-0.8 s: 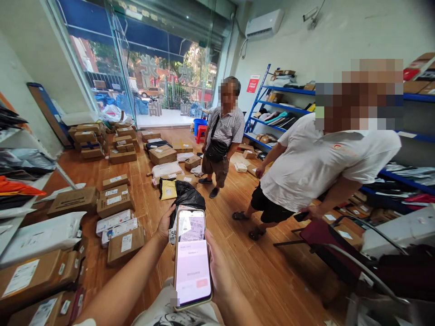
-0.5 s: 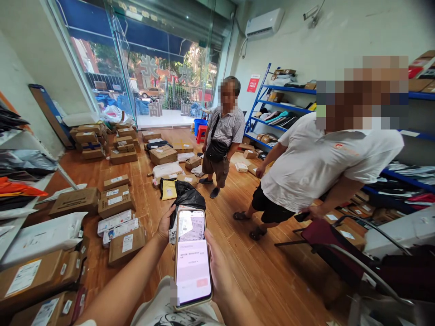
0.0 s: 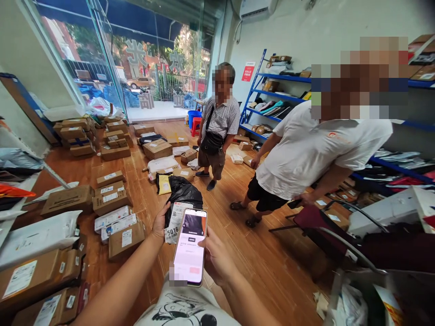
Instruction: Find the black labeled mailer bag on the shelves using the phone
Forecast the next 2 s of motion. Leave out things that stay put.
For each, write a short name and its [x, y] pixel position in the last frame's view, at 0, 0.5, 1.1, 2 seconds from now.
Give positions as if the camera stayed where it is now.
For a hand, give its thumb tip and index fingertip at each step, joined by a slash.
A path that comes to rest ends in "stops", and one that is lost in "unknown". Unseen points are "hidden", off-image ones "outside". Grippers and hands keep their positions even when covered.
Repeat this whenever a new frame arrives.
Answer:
black mailer bag with white label: [182, 204] [184, 203] [185, 204] [187, 219]
smartphone: [190, 246] [190, 247] [196, 247] [207, 255]
right hand: [198, 244]/[194, 226] [198, 248]/[195, 227] [203, 236]/[201, 224] [216, 221]/[202, 228]

